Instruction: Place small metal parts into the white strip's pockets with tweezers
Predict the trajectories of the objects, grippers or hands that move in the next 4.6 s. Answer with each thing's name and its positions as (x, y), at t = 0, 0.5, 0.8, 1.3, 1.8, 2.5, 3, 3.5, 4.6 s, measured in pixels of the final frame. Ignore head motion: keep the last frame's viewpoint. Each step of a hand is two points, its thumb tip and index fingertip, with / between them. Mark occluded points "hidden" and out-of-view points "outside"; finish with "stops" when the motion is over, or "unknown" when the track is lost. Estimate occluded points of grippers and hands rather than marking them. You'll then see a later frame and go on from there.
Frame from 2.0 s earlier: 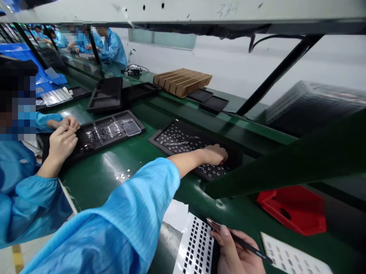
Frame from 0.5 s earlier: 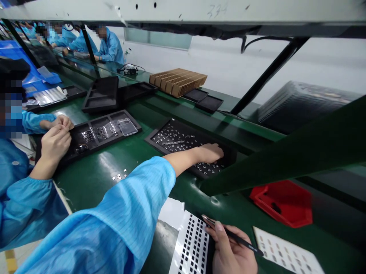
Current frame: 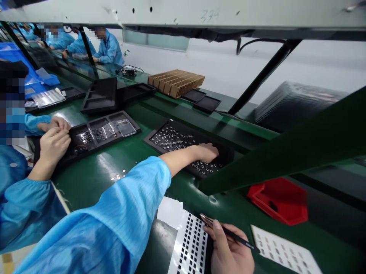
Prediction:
black tweezers: (230, 234) (231, 234) (233, 236) (233, 240) (253, 266) outside outside (268, 273) (233, 253)
left hand: (212, 164)/(214, 159) (213, 149)/(214, 151) (185, 144)/(185, 144) (113, 177)/(114, 177) (111, 183)/(111, 184) outside outside unknown
right hand: (215, 219)/(219, 224) (215, 219)/(221, 225) (215, 221)/(222, 225) (215, 224)/(224, 226) (239, 251)/(247, 253) outside outside (260, 266)/(260, 262) (222, 243)/(234, 250)

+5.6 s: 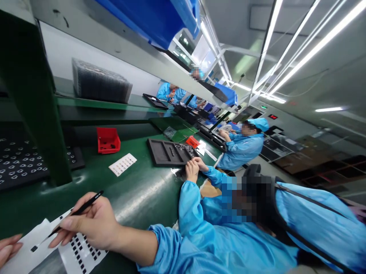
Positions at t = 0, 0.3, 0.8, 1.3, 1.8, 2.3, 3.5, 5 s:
black tweezers: (77, 213) (77, 213) (79, 212) (75, 219) (75, 219) (75, 219) (82, 216) (91, 216)
right hand: (61, 225)/(72, 208) (60, 224)/(74, 206) (59, 226)/(81, 204) (55, 230)/(79, 212) (57, 228)/(80, 213) (54, 232)/(77, 216) (63, 231)/(82, 217) (76, 229)/(89, 220)

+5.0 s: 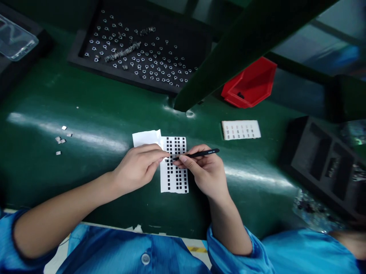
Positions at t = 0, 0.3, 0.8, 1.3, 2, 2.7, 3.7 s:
black tweezers: (196, 155) (210, 157) (213, 164) (205, 162) (205, 160) (202, 162) (203, 165)
small black square pad: hidden (177, 163) (177, 163) (172, 161) (176, 158) (169, 161) (167, 161)
left hand: (161, 157)/(171, 157) (165, 157)/(169, 159) (167, 156)/(171, 156) (169, 157)/(172, 155) (170, 158)/(172, 156) (172, 152)/(173, 155) (172, 146)/(173, 154)
right hand: (181, 155)/(188, 154) (196, 157)/(205, 155) (197, 161)/(209, 160) (189, 159)/(201, 158) (193, 156)/(203, 155) (186, 159)/(198, 158) (184, 160)/(198, 161)

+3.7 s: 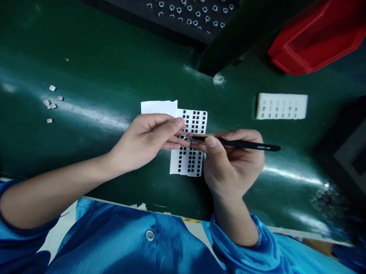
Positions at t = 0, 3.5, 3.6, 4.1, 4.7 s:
black tweezers: (234, 144) (257, 122) (250, 121) (242, 119) (250, 119)
left hand: (194, 117)/(190, 129) (143, 47)/(115, 52) unknown
right hand: (206, 137)/(225, 139) (256, 109)/(240, 112) (249, 109)/(237, 112) (236, 111)/(229, 114) (243, 109)/(231, 114)

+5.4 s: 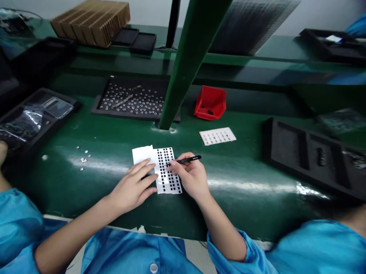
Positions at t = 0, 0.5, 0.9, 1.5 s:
left hand: (155, 187)/(158, 176) (166, 196)/(167, 173) (165, 194)/(167, 173) (165, 195)/(166, 176)

